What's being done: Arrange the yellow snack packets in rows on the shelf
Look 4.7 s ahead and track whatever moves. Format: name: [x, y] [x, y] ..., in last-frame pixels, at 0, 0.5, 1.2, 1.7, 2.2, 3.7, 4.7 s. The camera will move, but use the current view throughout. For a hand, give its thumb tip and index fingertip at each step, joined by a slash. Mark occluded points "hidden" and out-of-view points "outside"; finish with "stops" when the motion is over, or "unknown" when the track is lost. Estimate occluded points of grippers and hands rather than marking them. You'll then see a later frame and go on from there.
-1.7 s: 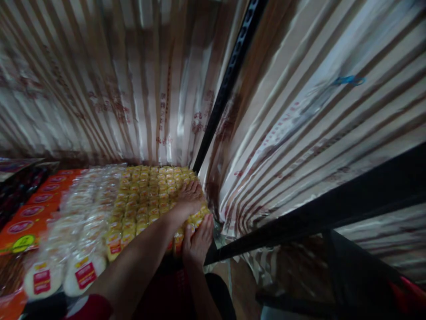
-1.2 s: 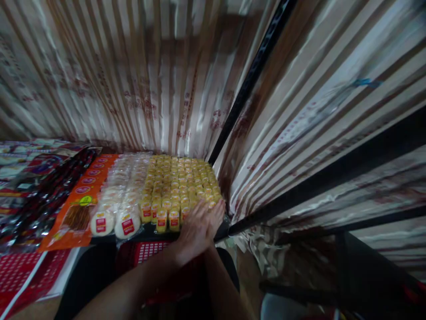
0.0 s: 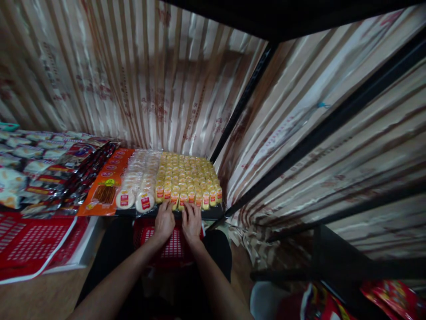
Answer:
left hand: [168, 212]/[173, 203] [168, 214]/[175, 204] [185, 194]/[186, 185] [179, 184]/[176, 175] [190, 187]/[189, 178] [195, 186]/[193, 184] [190, 192]/[191, 188]
right hand: [186, 211]/[185, 202] [178, 197]/[188, 187] [185, 197]/[189, 187] [177, 196]/[189, 186] [181, 196]/[189, 187] [187, 199]/[199, 190] [196, 201]/[202, 194]

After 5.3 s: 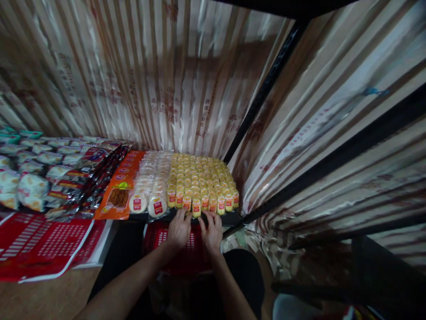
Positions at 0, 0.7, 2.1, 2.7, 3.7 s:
left hand: [187, 222]/[193, 214] [151, 219]/[150, 207] [149, 209]/[154, 202] [143, 207]/[145, 200] [117, 166]/[130, 165]
right hand: [201, 218]/[203, 210] [166, 215]/[168, 206] [158, 210]/[162, 199] [167, 204]/[164, 197] [122, 206]/[116, 201]

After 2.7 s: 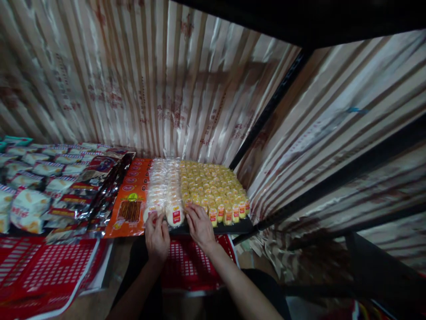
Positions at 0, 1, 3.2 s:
left hand: [162, 222]/[162, 213] [127, 177]/[139, 175] unknown
right hand: [188, 216]/[183, 208] [138, 221]/[131, 216] [150, 212]/[141, 204]

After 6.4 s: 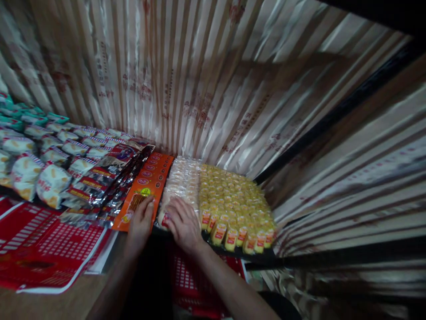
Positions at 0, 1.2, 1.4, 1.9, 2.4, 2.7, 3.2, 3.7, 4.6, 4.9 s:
left hand: [154, 211]/[155, 203] [180, 241]/[185, 230] [180, 241]/[184, 229] [172, 231]/[172, 218] [175, 227]/[167, 212] [180, 229]/[170, 212] [183, 227]/[171, 212] stops
right hand: [168, 223]/[166, 209] [195, 246]/[192, 231] [193, 246]/[189, 231] [191, 241]/[192, 221] [190, 238]/[192, 219] [191, 238]/[192, 219] [190, 230]/[185, 213] [187, 230]/[186, 213] [201, 219]/[199, 206] [200, 218]/[197, 204]

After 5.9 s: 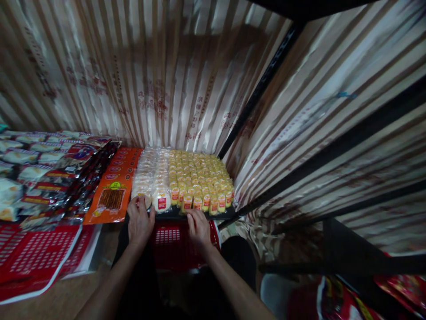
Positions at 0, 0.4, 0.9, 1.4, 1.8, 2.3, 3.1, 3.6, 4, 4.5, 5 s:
yellow snack packets: [199, 181] [199, 181] [199, 181] [201, 184] stops
left hand: [153, 207]/[146, 196] [159, 214]/[161, 208] [188, 214]/[185, 207] [188, 211]/[182, 204] [179, 209]/[171, 201] [181, 206]/[171, 196] [186, 210]/[178, 196] [189, 209]/[183, 196] [191, 213]/[184, 198] [208, 227]/[212, 219] [215, 226]/[221, 217]
right hand: [190, 215]/[184, 210] [203, 224]/[197, 216] [203, 222]/[197, 211] [201, 221]/[197, 210] [200, 221]/[197, 210] [201, 221]/[197, 209] [203, 225]/[197, 213] [203, 226]/[197, 213] [209, 229]/[204, 215] [228, 220]/[232, 208] [228, 212]/[229, 201]

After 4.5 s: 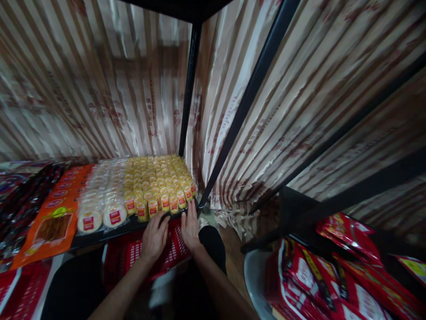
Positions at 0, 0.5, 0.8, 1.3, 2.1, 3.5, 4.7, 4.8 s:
left hand: [164, 226]/[169, 217] [174, 223]/[180, 212] [177, 215]/[182, 206] [186, 192]/[185, 187] [185, 190]/[185, 187] [173, 221]/[176, 210] [175, 218]/[174, 207] [175, 219]/[174, 206]
right hand: [185, 214]/[189, 201] [185, 205]/[187, 195] [186, 207]/[187, 197] [188, 205]/[190, 197] [189, 203]/[189, 195] [180, 212]/[179, 202] [178, 212]/[174, 201] [178, 212]/[174, 201]

